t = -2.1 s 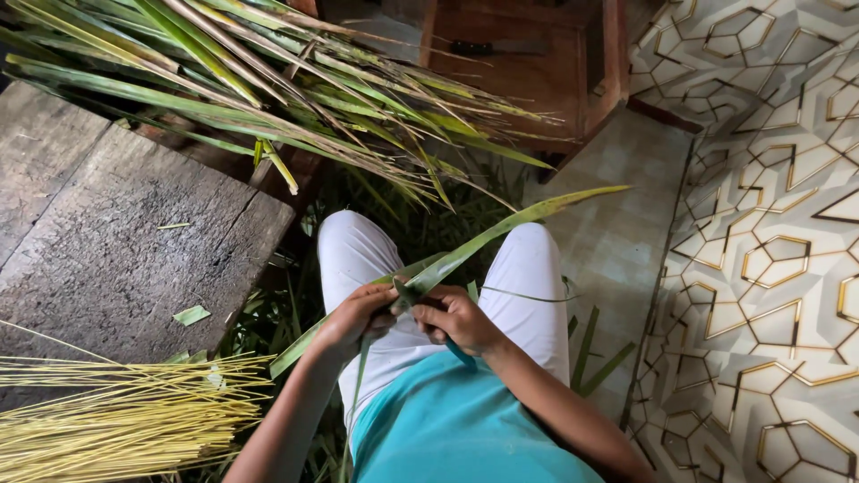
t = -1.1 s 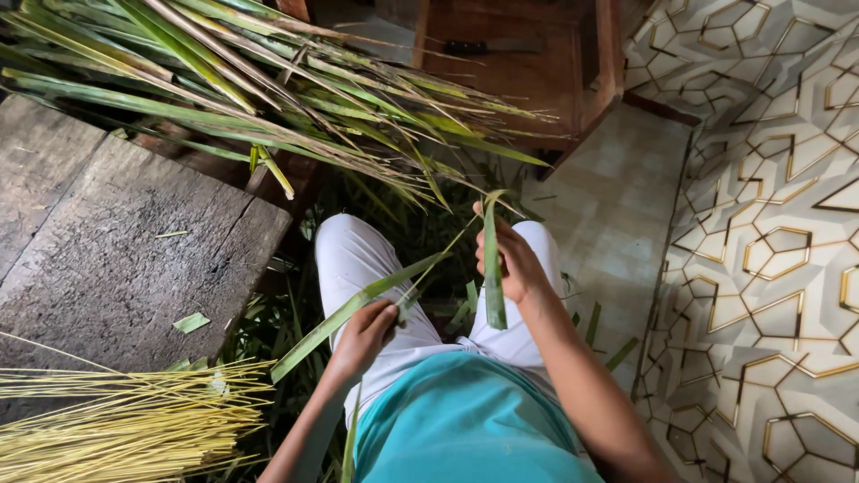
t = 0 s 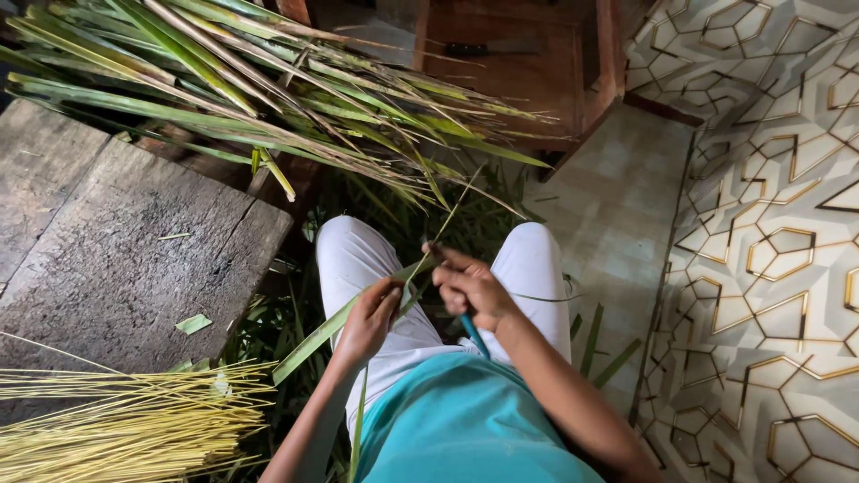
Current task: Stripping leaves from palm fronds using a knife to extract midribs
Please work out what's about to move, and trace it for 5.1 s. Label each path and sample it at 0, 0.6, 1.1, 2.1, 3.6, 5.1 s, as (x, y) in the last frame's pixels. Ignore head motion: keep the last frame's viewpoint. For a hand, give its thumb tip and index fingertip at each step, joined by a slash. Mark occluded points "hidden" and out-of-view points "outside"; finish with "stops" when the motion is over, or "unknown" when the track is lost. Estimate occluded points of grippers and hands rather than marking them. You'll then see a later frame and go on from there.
blue-handled knife: (456, 303) (505, 244) (453, 308) (528, 243) (473, 300) (485, 280)
palm leaflet with yellow midrib: (405, 279) (393, 295) (413, 261) (394, 279) (423, 283) (416, 281)
left hand: (399, 292)/(410, 292) (406, 318)/(406, 300) (418, 263)/(420, 277) (387, 304)/(394, 310) (398, 311)/(404, 317) (402, 289)/(409, 306)
right hand: (438, 272)/(432, 246) (495, 204)/(493, 180) (434, 279)/(428, 241) (521, 201)/(520, 174) (464, 260)/(452, 232) (477, 242)/(466, 214)

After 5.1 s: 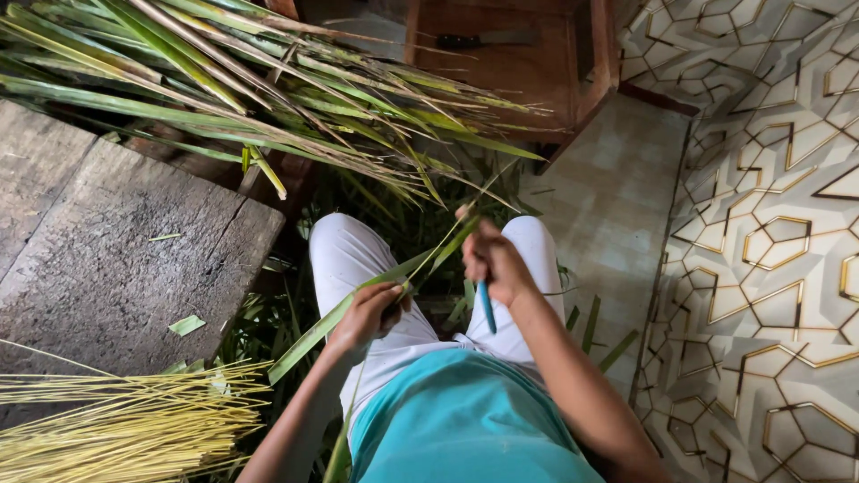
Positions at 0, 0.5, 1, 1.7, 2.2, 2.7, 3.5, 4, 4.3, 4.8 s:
blue-handled knife: (481, 278) (454, 321) (456, 323) (464, 310) (454, 326) (464, 333) (463, 331) (496, 269) (467, 317) (477, 295)
palm leaflet with yellow midrib: (411, 279) (423, 260) (422, 263) (420, 267) (423, 267) (428, 258) (432, 269) (428, 258) (430, 250) (438, 255)
left hand: (397, 288)/(405, 304) (408, 272)/(419, 281) (413, 289)/(410, 307) (403, 298)/(410, 276) (418, 304)/(410, 272) (409, 292)/(412, 296) (412, 286)/(420, 294) (405, 290)/(412, 307) (409, 280)/(420, 280) (418, 301)/(424, 307)
right hand: (471, 239)/(460, 212) (433, 287)/(425, 257) (433, 291)/(422, 268) (445, 277)/(437, 250) (432, 291)/(421, 268) (438, 297)/(426, 278) (434, 298)/(423, 285) (482, 233)/(480, 206) (443, 291)/(438, 256) (461, 262)/(452, 232)

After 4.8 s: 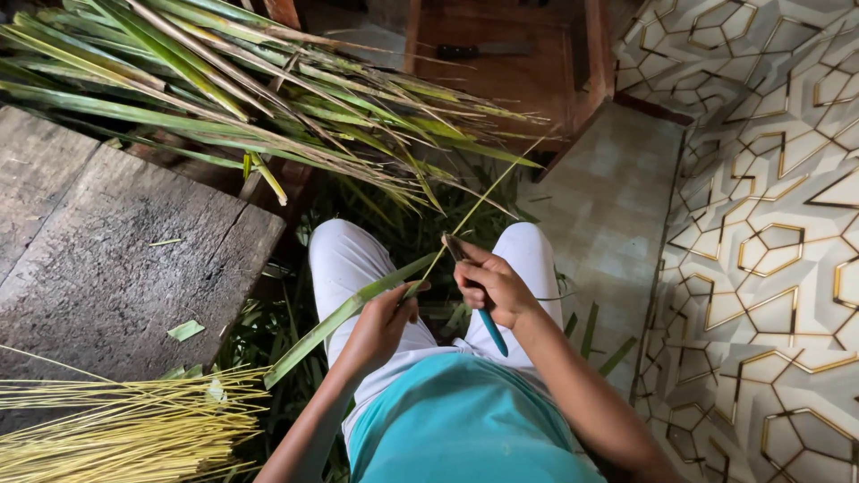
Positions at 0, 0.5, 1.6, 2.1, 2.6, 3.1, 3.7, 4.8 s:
blue-handled knife: (476, 298) (498, 271) (473, 295) (467, 312) (457, 335) (461, 341) (498, 273) (463, 328)
palm leaflet with yellow midrib: (438, 258) (438, 252) (434, 250) (445, 242) (449, 234) (450, 239) (442, 243) (449, 231)
left hand: (418, 303)/(423, 310) (402, 309)/(415, 299) (412, 300)/(410, 273) (410, 305)/(414, 292) (416, 290)/(419, 297) (410, 292)/(413, 311) (408, 285)/(418, 315) (416, 297)/(417, 318)
right hand: (460, 265)/(452, 235) (488, 231)/(483, 206) (459, 260)/(452, 233) (453, 274)/(445, 242) (428, 299)/(428, 294) (430, 303)/(435, 304) (487, 235)/(487, 203) (439, 293)/(429, 272)

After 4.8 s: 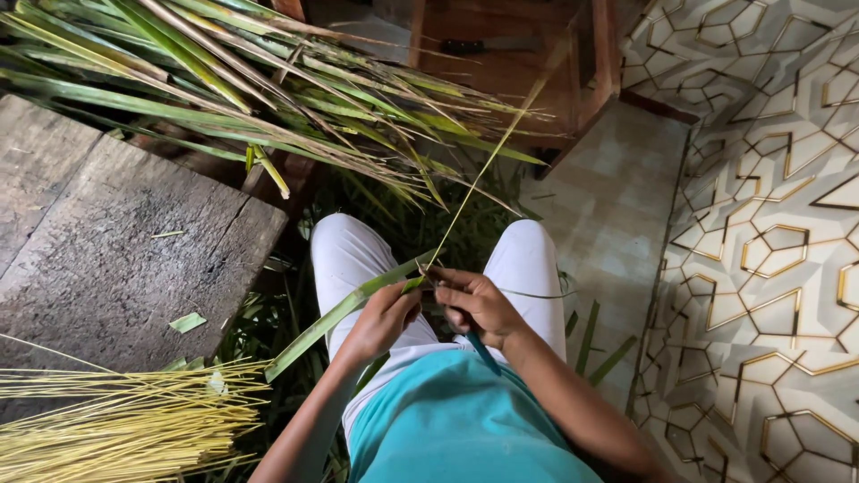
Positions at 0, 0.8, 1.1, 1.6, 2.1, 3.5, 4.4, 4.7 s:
blue-handled knife: (463, 326) (483, 287) (464, 332) (466, 317) (485, 291) (477, 303) (479, 303) (478, 295)
palm leaflet with yellow midrib: (451, 228) (460, 228) (464, 230) (465, 233) (455, 221) (466, 220) (464, 207) (470, 213)
left hand: (417, 294)/(418, 315) (416, 307)/(420, 322) (411, 307)/(415, 321) (423, 308)/(422, 282) (400, 301)/(407, 301) (418, 300)/(419, 318) (413, 290)/(423, 293) (418, 294)/(427, 301)
right hand: (440, 290)/(430, 269) (468, 248)/(461, 228) (435, 298)/(427, 276) (446, 276)/(442, 273) (470, 249)/(458, 223) (463, 268)/(454, 245) (457, 269)/(445, 241) (463, 257)/(454, 240)

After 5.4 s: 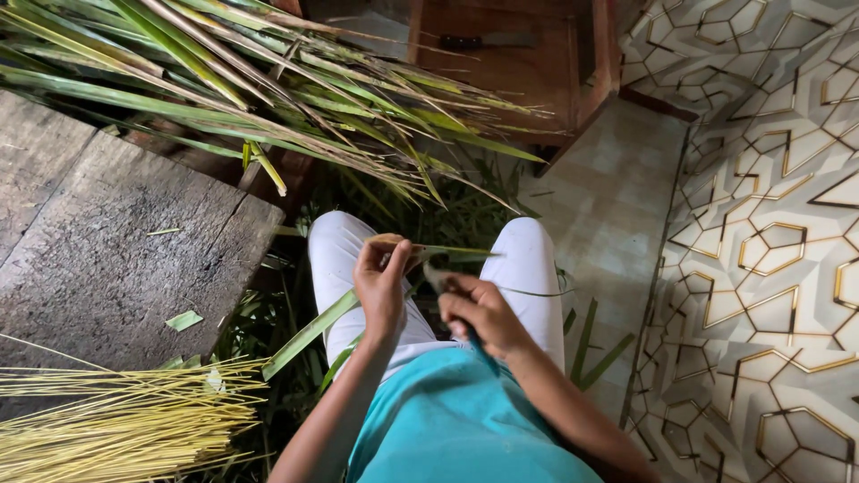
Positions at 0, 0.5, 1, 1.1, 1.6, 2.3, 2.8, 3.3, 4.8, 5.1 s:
blue-handled knife: (464, 322) (455, 315) (461, 317) (468, 313) (483, 291) (479, 273) (468, 288) (471, 276) (473, 297) (514, 256)
palm leaflet with yellow midrib: (423, 250) (419, 271) (429, 268) (435, 270) (432, 285) (413, 304) (410, 272) (418, 278) (425, 280) (422, 292)
left hand: (410, 241)/(403, 245) (421, 266)/(422, 272) (428, 288)/(423, 252) (427, 283)/(432, 269) (429, 301)/(436, 287) (404, 322)/(414, 315) (407, 279)/(419, 277) (412, 294)/(424, 289) (417, 292)/(433, 288) (415, 302)/(427, 297)
right hand: (443, 300)/(437, 291) (443, 278)/(437, 263) (447, 281)/(444, 278) (450, 280)/(447, 273) (465, 263)/(462, 231) (470, 238)/(463, 217) (451, 255)/(450, 228) (450, 241)/(454, 246) (457, 262)/(447, 239) (507, 214)/(503, 201)

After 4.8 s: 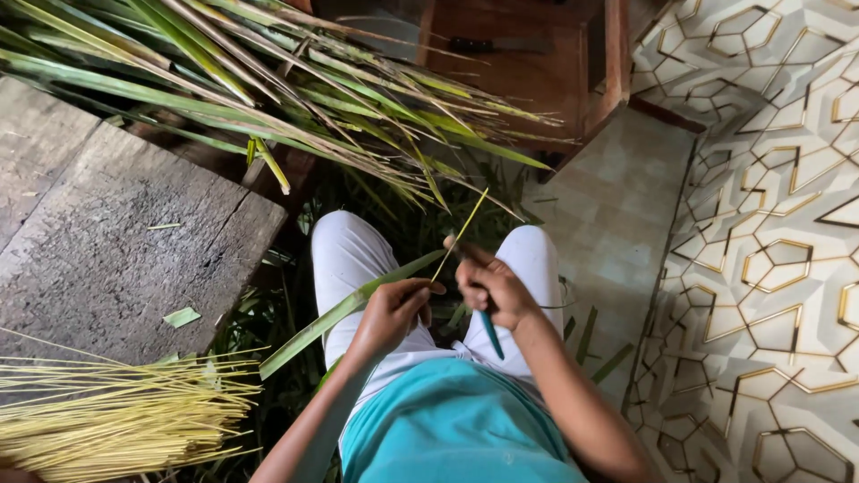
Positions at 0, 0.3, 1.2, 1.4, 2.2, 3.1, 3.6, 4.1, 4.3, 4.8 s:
blue-handled knife: (478, 301) (520, 261) (500, 305) (489, 310) (483, 324) (478, 321) (492, 323) stops
palm leaflet with yellow midrib: (431, 282) (427, 294) (153, 315) (99, 371) hidden hidden hidden hidden hidden hidden
long green leaf strip: (344, 306) (344, 306) (344, 306) (344, 306) (346, 316) (377, 282) (352, 275) hidden hidden hidden
left hand: (423, 293)/(438, 290) (420, 303)/(432, 299) (220, 301)/(243, 310) (150, 354)/(167, 352) (248, 385)/(242, 388) (350, 321)/(358, 295) (425, 306)/(448, 248) (396, 262)/(403, 250) (367, 190)/(364, 182) (362, 166)/(362, 167)
right hand: (463, 265)/(453, 242) (514, 219)/(511, 206) (492, 269)/(480, 254) (479, 276)/(466, 260) (477, 291)/(465, 277) (473, 286)/(463, 273) (488, 284)/(478, 269) (484, 285)/(475, 271) stops

